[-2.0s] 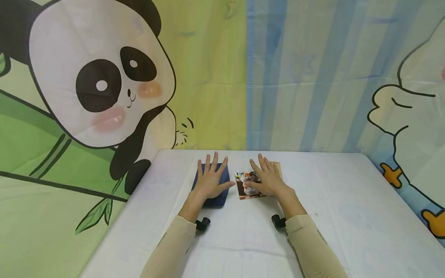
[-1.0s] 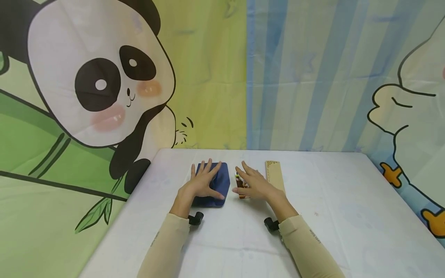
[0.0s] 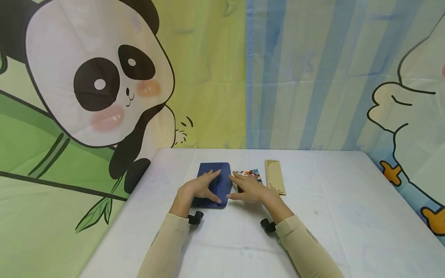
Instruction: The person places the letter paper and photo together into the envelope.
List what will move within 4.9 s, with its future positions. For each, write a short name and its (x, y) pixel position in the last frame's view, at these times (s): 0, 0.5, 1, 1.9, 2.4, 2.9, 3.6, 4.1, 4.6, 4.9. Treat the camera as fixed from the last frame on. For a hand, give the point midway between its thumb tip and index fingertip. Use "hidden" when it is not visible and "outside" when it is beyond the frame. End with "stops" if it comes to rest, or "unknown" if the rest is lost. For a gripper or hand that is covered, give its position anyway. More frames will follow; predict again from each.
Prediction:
left hand: (219, 186) (219, 185) (221, 181) (216, 196) (213, 198) stops
right hand: (227, 186) (223, 197) unknown

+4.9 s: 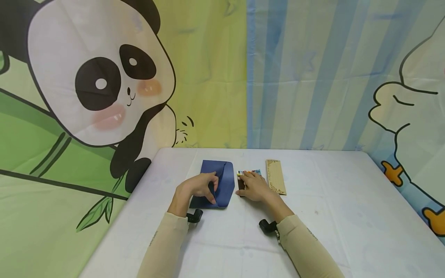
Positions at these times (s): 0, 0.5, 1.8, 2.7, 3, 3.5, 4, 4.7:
colorful photo: (250, 182) (250, 182) (243, 177) (243, 165) (242, 166) (242, 167) (237, 172) (231, 178)
right hand: (237, 184) (238, 183) (243, 175) (246, 164) (245, 164) (244, 165) (239, 170) (235, 175)

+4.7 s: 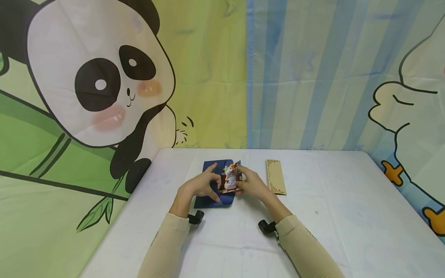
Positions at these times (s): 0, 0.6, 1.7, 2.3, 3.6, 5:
colorful photo: (231, 178) (227, 182) (225, 187) stops
right hand: (235, 175) (233, 176) (228, 186) (226, 189) (222, 191) (227, 182)

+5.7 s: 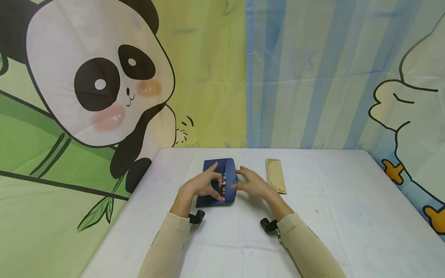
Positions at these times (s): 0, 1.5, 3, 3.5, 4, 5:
folded tan letter paper: (276, 176) (276, 176) (272, 175) (271, 176) (266, 177) (256, 169)
right hand: (232, 179) (253, 172) (264, 171) (265, 172) (264, 171) (256, 164)

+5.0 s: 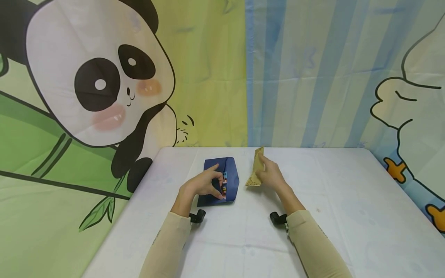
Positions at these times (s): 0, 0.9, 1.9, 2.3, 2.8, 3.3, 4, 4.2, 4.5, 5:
folded tan letter paper: (257, 168) (242, 172) (235, 177) (234, 179) stops
right hand: (257, 163) (242, 167) (234, 173) (233, 175) stops

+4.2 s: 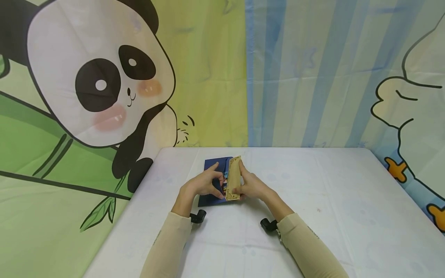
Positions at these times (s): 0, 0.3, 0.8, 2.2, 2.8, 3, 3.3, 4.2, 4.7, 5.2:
right hand: (235, 175) (234, 176) (234, 177) (232, 178) (232, 179) (232, 179) (232, 179) (234, 175) (229, 181) (227, 186)

